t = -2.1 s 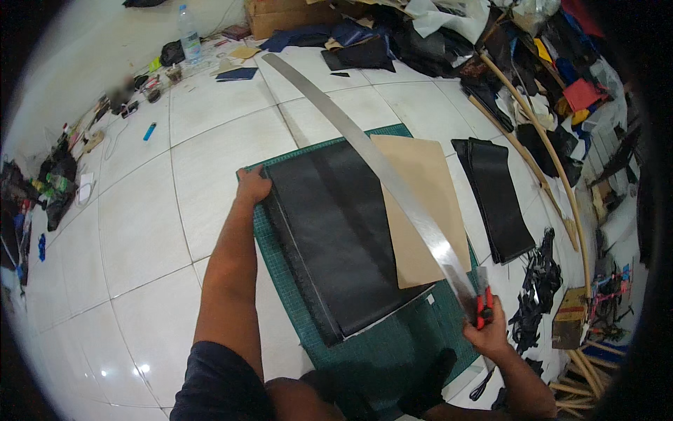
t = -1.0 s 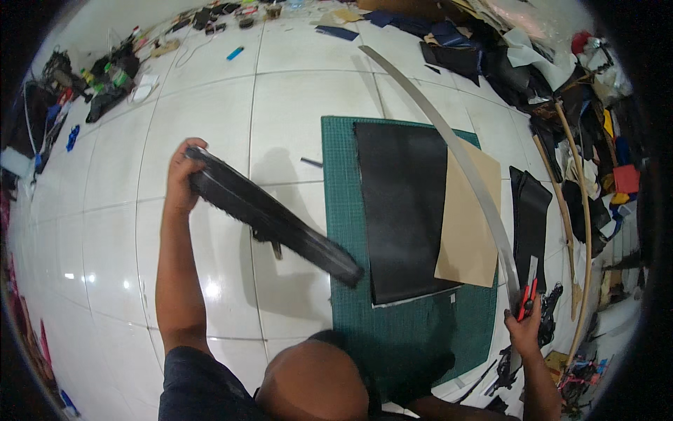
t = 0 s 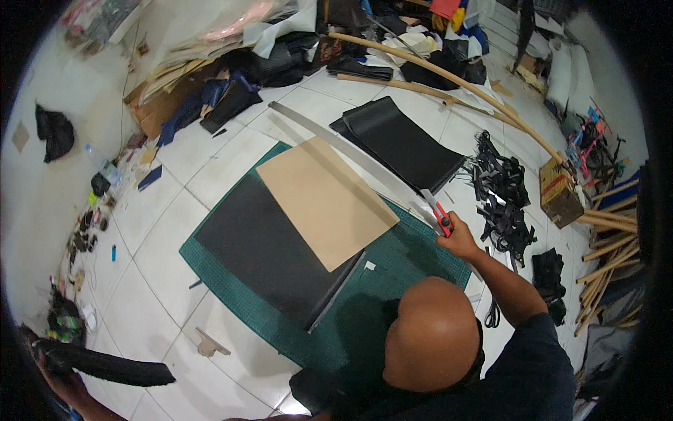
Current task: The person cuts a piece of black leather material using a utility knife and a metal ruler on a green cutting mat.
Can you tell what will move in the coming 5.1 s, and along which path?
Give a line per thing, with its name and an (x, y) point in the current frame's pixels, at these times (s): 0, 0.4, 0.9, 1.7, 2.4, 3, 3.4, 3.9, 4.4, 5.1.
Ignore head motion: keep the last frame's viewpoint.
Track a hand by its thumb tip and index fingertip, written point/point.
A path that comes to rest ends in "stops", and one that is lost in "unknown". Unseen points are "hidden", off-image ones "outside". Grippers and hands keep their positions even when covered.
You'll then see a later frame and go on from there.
long metal ruler: (360, 158) (364, 169) (374, 176) stops
red utility knife: (441, 217) (426, 221) (416, 150) (537, 123) (394, 226) (387, 226) (436, 261) (423, 264) stops
black leather offcut strips: (105, 366) (129, 307) (242, 153) (497, 179) hidden hidden hidden hidden hidden hidden
tan cardboard template: (326, 202) (326, 202) (326, 202) (326, 202) (326, 202) (302, 205) (140, 268) (167, 405) (174, 400) (176, 357)
stack of trimmed black leather: (263, 247) (263, 247) (263, 247) (263, 247) (263, 247) (263, 247) (263, 247) (263, 247) (276, 251) (294, 226)
right hand: (438, 239)/(444, 224) (423, 243)/(430, 232) (392, 178)/(395, 144) (522, 132)/(527, 135) (385, 237)/(392, 243) (376, 238)/(383, 239) (435, 270)/(443, 268) (392, 267)/(404, 264) (338, 278)/(349, 279) (361, 191)/(365, 190)

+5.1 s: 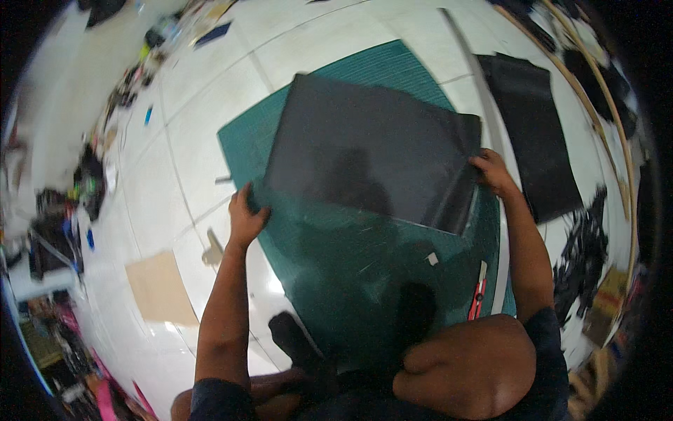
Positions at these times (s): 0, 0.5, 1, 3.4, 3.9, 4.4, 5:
stack of trimmed black leather: (373, 153) (364, 147) (364, 150) (434, 171) stops
black leather sheet: (534, 137) (534, 137) (534, 137) (538, 138) (582, 96) (399, 84) (337, 157)
left hand: (265, 208)/(249, 182) (282, 187)/(274, 169) (277, 178)/(272, 158) (232, 212)/(217, 203) (296, 187)/(289, 175) (228, 186)/(247, 171) (246, 198)/(249, 198)
right hand: (472, 158)/(474, 156) (487, 136)/(486, 136) (484, 137)/(485, 136) (571, 183)/(573, 191) unknown

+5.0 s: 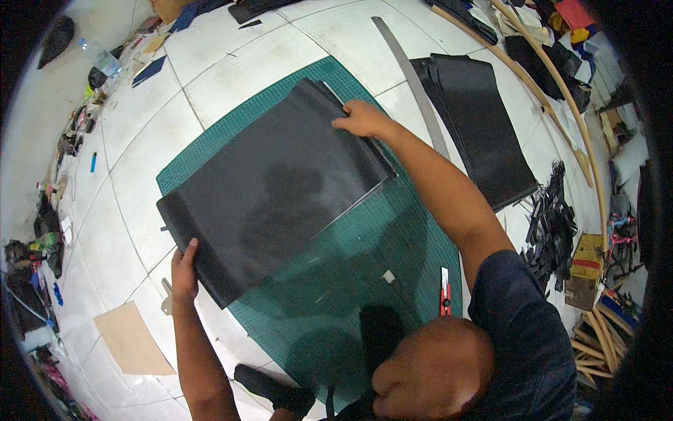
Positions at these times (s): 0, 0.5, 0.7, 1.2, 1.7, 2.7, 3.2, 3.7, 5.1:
black leather sheet: (478, 128) (478, 128) (478, 128) (478, 128) (478, 128) (467, 124) (534, 97) (559, 64) (274, 184)
left hand: (193, 242)/(198, 241) (196, 245)/(186, 241) (194, 242)/(185, 238) (195, 237)/(194, 236) (182, 244)/(184, 239) (179, 237)/(185, 234) (170, 235)/(158, 230) (239, 175)/(251, 163) (187, 241)/(180, 241)
right hand: (335, 125)/(345, 120) (349, 121)/(357, 112) (349, 119)/(358, 113) (351, 115)/(361, 106) (416, 105)/(424, 99) (513, 170)/(506, 173) (574, 64)/(575, 64) unknown

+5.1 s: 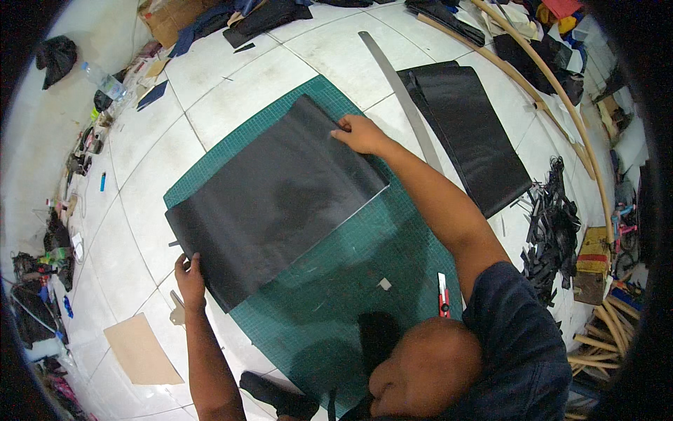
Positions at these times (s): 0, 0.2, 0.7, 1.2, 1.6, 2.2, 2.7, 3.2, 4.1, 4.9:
black leather sheet: (276, 200) (282, 199) (276, 201) (278, 197) (289, 199) (289, 195) stops
black leather sheet: (468, 135) (468, 135) (468, 135) (468, 135) (468, 135) (468, 135) (460, 131) (469, 134) (470, 133) (561, 68)
left hand: (194, 254)/(188, 255) (199, 249)/(203, 253) (204, 252)/(203, 253) (201, 246)/(209, 247) (211, 239)/(216, 243) (210, 237)/(207, 238) (199, 239)/(198, 236) (203, 237)/(205, 233) (204, 234)/(205, 232) (214, 211)/(207, 202)
right hand: (332, 135)/(342, 126) (336, 140)/(352, 127) (333, 148)/(350, 143) (332, 143)/(347, 144) (350, 143)/(359, 141) (337, 141)/(358, 129) (500, 188)/(511, 204) (506, 179)/(503, 186) (510, 177)/(504, 182) unknown

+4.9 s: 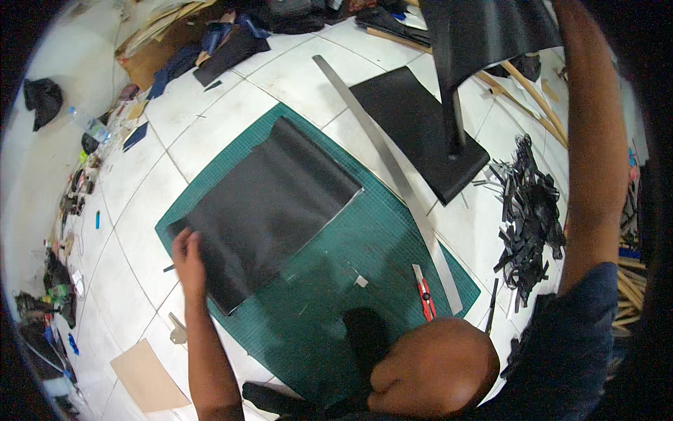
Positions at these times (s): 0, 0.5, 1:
black leather sheet: (478, 42) (269, 128) (258, 209)
left hand: (200, 233)/(194, 227) (155, 253)/(173, 231) (191, 256)/(192, 255)
right hand: outside outside (310, 143)/(312, 136)

